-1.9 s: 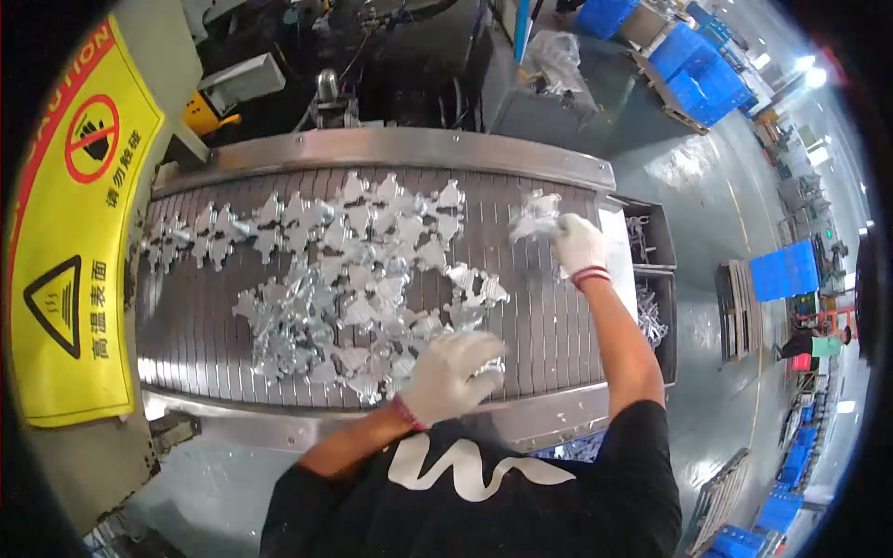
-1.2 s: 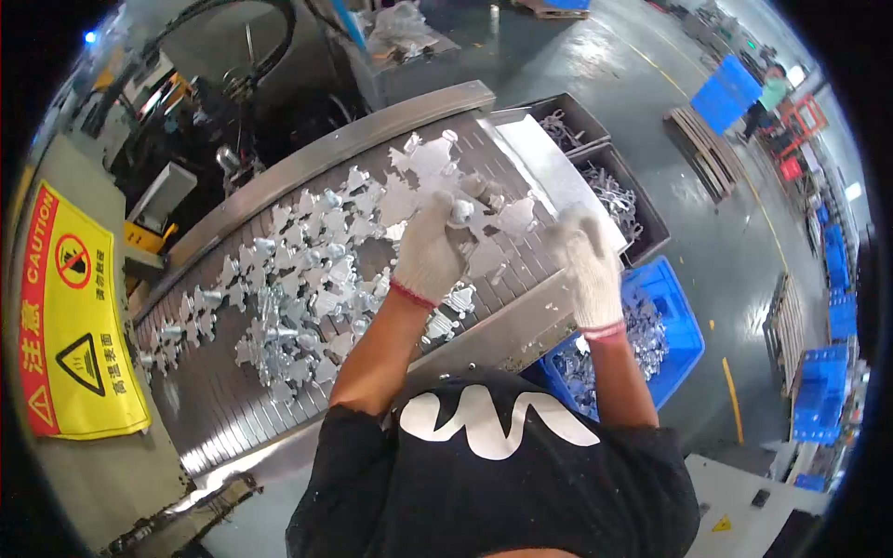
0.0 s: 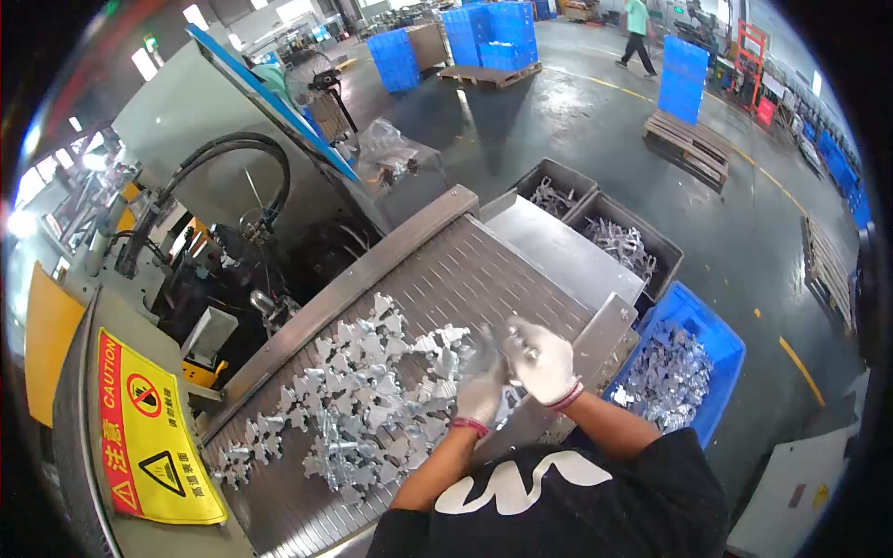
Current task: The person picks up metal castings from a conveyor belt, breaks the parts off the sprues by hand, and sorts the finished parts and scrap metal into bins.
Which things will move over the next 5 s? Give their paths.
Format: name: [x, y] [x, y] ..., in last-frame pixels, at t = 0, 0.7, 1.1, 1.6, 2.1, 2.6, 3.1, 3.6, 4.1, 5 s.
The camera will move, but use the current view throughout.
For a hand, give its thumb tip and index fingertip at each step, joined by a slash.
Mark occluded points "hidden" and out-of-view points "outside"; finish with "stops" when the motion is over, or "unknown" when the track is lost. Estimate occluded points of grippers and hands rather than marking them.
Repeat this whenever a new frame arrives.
silver casting cluster on sprue: [497, 365] [519, 366] [517, 344] [502, 357] [488, 392] [430, 372] [480, 356] [599, 327] [642, 322] [624, 247]
left hand: [498, 362]/[502, 354] [487, 347]/[509, 348] [516, 345]/[516, 343] [498, 388]/[499, 342] [499, 402]/[504, 362] [452, 373]/[446, 355] [498, 370]/[492, 360] [589, 347]/[584, 339] [595, 363]/[599, 339] [625, 257]/[609, 258]
right hand: [510, 343]/[512, 323] [610, 371]/[616, 361] [518, 363]/[517, 355] [523, 364]/[515, 345] [517, 379]/[513, 354] [502, 337]/[497, 341] [497, 393]/[500, 376] [623, 366]/[619, 362] [617, 358]/[623, 355] [653, 398]/[661, 387]

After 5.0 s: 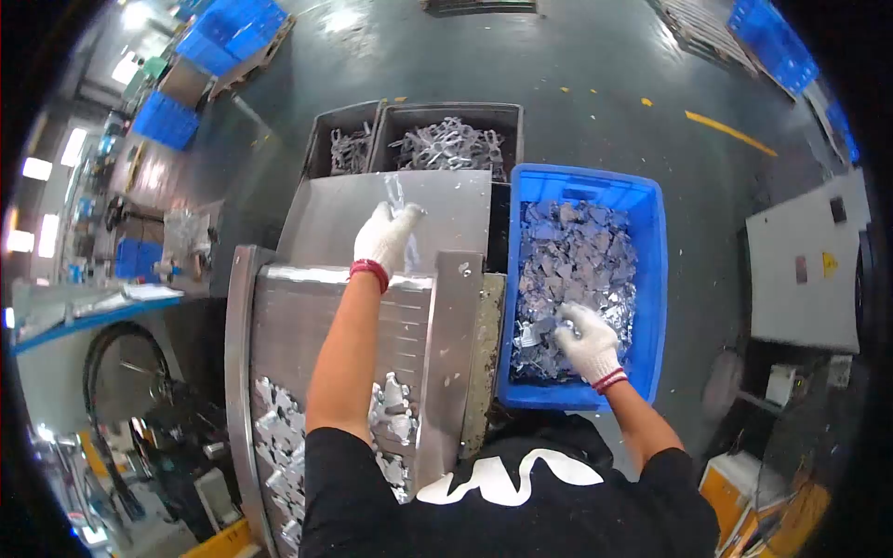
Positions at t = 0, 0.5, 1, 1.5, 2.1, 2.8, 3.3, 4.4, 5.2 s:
silver casting cluster on sprue: [398, 206] [329, 261] hidden hidden hidden hidden hidden hidden hidden
silver casting cluster on sprue: hidden hidden [277, 388] [345, 507] [348, 479] [350, 493] [360, 454] [329, 490] [267, 417]
left hand: [415, 208]/[404, 213] [414, 448]/[389, 431] [396, 508]/[381, 497] [314, 515]/[323, 494] [330, 501]/[341, 486] [321, 488]/[331, 469] [324, 459]/[335, 433] [329, 494]/[341, 479] [290, 428]/[292, 402]
right hand: [560, 331]/[566, 310] [402, 408]/[383, 378] [293, 408]/[294, 397] [354, 511]/[339, 492] [350, 433]/[338, 430] [439, 391]/[429, 365] [391, 472]/[386, 462] [394, 480]/[387, 468] [484, 392]/[482, 366]

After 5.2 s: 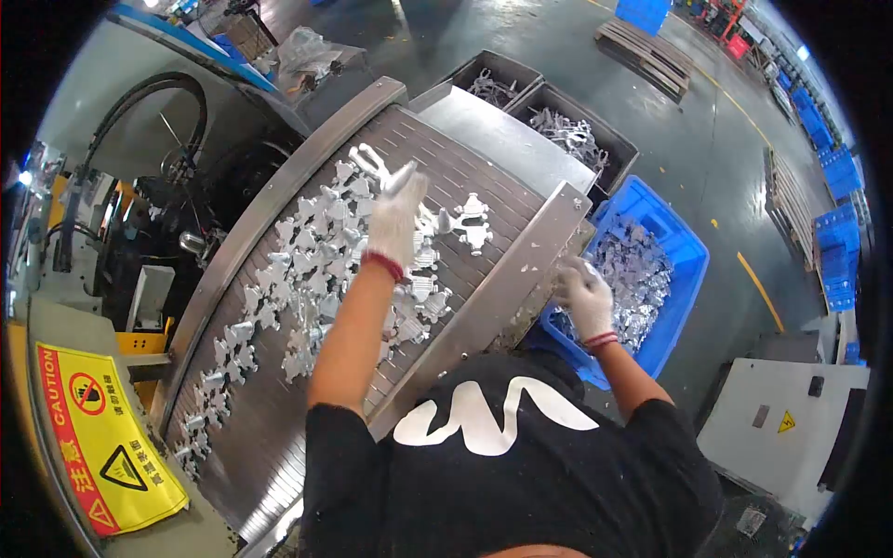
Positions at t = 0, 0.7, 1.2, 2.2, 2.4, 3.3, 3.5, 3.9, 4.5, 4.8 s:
silver casting cluster on sprue: [382, 170] [460, 129] [460, 129] hidden hidden hidden hidden hidden hidden hidden
silver casting cluster on sprue: [458, 223] [462, 219] [450, 253] [417, 319] [412, 311] [355, 315] [378, 311] [419, 318] [417, 327] [367, 303]
left hand: [424, 181]/[423, 173] [456, 213]/[437, 216] [407, 286]/[392, 258] [400, 318]/[435, 311] [434, 330]/[460, 318] [326, 301]/[364, 288] [363, 293]/[395, 274] [430, 395]/[408, 352] [392, 337]/[394, 336] [392, 312]/[410, 315]
right hand: [565, 276]/[569, 259] [536, 261]/[542, 241] [469, 287]/[463, 281] [465, 260]/[437, 258] [408, 278]/[393, 261] [580, 307]/[603, 282] [490, 325]/[487, 301] [447, 303]/[444, 287] [439, 331]/[424, 308] [441, 334]/[431, 339]

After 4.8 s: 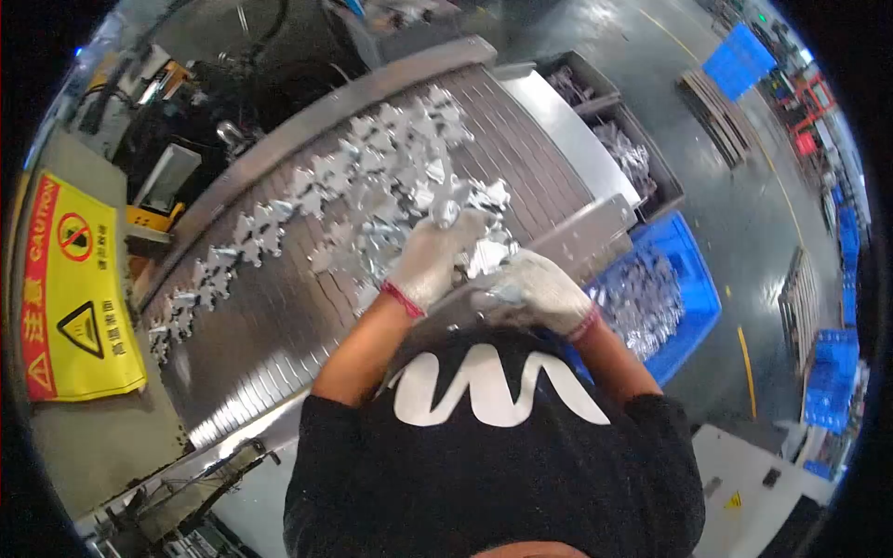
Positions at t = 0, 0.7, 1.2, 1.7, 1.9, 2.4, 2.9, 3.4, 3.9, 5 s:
silver casting cluster on sprue: [446, 206] [530, 128] [596, 158] hidden hidden hidden hidden hidden hidden hidden
silver casting cluster on sprue: hidden hidden [537, 176] [542, 198] [577, 183] [444, 230] [390, 258] [394, 231] [468, 221] [413, 226]
left hand: [473, 221]/[480, 234] [534, 151]/[519, 149] [479, 197]/[469, 190] [476, 209]/[491, 185] [423, 203]/[413, 174] [444, 202]/[471, 208] [479, 250]/[493, 254] [426, 204]/[455, 213] [436, 180]/[472, 182] [447, 227]/[459, 227]
right hand: [508, 259]/[492, 264] [604, 304]/[622, 291] [524, 225]/[534, 197] [484, 229]/[479, 205] [523, 223]/[512, 195] [467, 251]/[468, 230] [473, 207]/[459, 186] [590, 250]/[605, 232] [483, 246]/[470, 238] [495, 258]/[486, 245]

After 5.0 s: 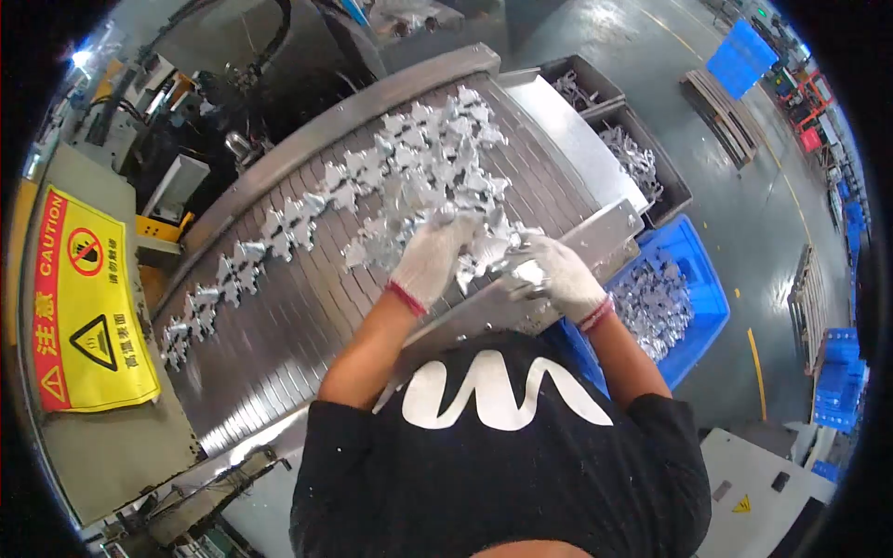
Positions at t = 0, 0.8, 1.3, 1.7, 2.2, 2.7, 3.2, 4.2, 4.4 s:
silver casting cluster on sprue: [453, 223] [597, 207] [523, 115] [523, 115] hidden hidden hidden hidden hidden
silver casting cluster on sprue: hidden [400, 233] [400, 233] [358, 252] [274, 312] [222, 355] stops
silver casting cluster on sprue: hidden hidden hidden hidden [425, 227] [423, 223] [289, 333] [272, 360] [272, 360]
silver casting cluster on sprue: hidden hidden hidden hidden [470, 194] [461, 159] [361, 265] [313, 325] [313, 325]
silver casting cluster on sprue: hidden hidden hidden hidden hidden hidden [409, 151] [425, 179] [432, 211]
silver casting cluster on sprue: hidden hidden hidden hidden hidden [447, 103] [447, 103] [470, 148] [461, 165]
left hand: [474, 228]/[484, 228] [618, 267]/[616, 265] [554, 215]/[547, 183] [398, 229]/[391, 227] [261, 325]/[251, 312] [458, 227]/[442, 207] [280, 317]/[275, 310] [441, 183]/[435, 178] [431, 206]/[426, 207]
right hand: [520, 258]/[510, 246] [606, 282]/[598, 271] [634, 320]/[651, 311] [551, 224]/[563, 201] [477, 202]/[480, 195] [458, 149]/[463, 141] [358, 244]/[361, 235] [467, 154]/[488, 151] [462, 174]/[487, 170]

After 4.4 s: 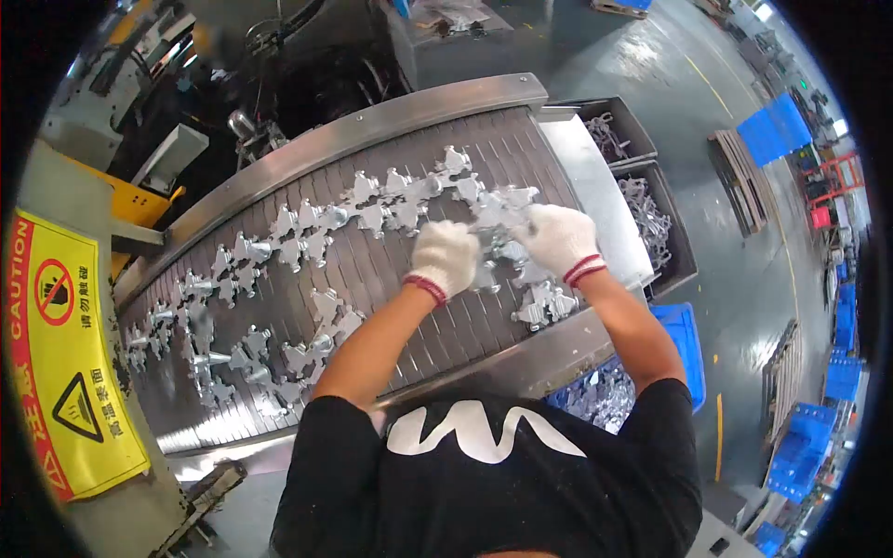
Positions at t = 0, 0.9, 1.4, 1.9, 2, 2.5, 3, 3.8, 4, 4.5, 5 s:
silver casting cluster on sprue: [467, 258] [349, 304] [349, 304] [349, 304] [349, 304] [349, 304] [349, 304] hidden hidden hidden hidden
silver casting cluster on sprue: [505, 212] [415, 281] [415, 281] hidden hidden hidden hidden hidden hidden hidden hidden
silver casting cluster on sprue: [458, 174] [411, 194] [464, 280] [451, 329] [450, 330] [452, 312] [478, 340] [468, 339] [464, 345] [455, 364] [460, 361]
left hand: [468, 254]/[462, 253] [386, 366]/[379, 342] [464, 320]/[488, 304] [438, 322]/[488, 336] [441, 325]/[479, 339] [458, 331]/[473, 312] [506, 352]/[515, 341] [490, 327]/[507, 334] [490, 336]/[502, 340] [469, 343]/[493, 351] [471, 343]/[496, 351]
right hand: [512, 232]/[537, 233] [424, 205]/[437, 194] [466, 335]/[472, 310] [475, 393]/[465, 383] [469, 387]/[464, 375] [485, 324]/[484, 292] [516, 342]/[522, 306] [614, 403]/[626, 403] [560, 416]/[572, 401] [644, 382]/[653, 388] [588, 405]/[604, 397]

